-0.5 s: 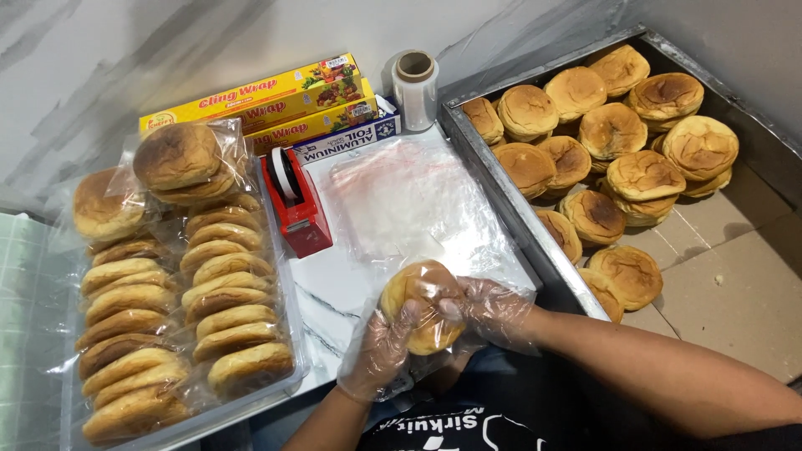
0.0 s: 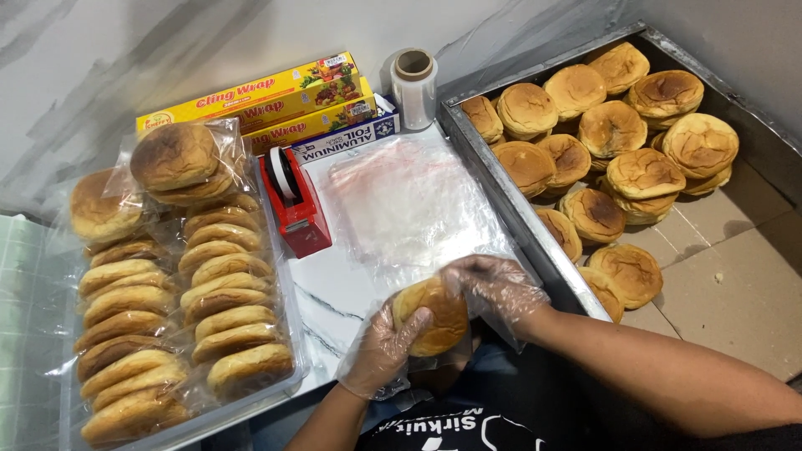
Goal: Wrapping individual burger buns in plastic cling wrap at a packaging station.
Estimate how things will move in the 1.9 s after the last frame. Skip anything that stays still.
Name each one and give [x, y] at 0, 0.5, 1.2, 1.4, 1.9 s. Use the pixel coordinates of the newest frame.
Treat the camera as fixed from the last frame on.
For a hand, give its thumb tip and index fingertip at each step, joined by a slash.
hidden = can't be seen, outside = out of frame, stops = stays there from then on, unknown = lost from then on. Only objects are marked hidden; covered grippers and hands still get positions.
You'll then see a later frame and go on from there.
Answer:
burger bun in clear plastic bag: [430, 316] [427, 316] [430, 325] [430, 326] [412, 336]
left hand: [426, 313]/[431, 290] [421, 309]/[429, 286] [424, 319]/[428, 292] [426, 321]/[428, 296] [405, 330]/[410, 310]
right hand: [453, 280]/[448, 278] [457, 274]/[456, 259] [458, 281]/[455, 250] [463, 272]/[462, 263] [473, 248]/[475, 213]

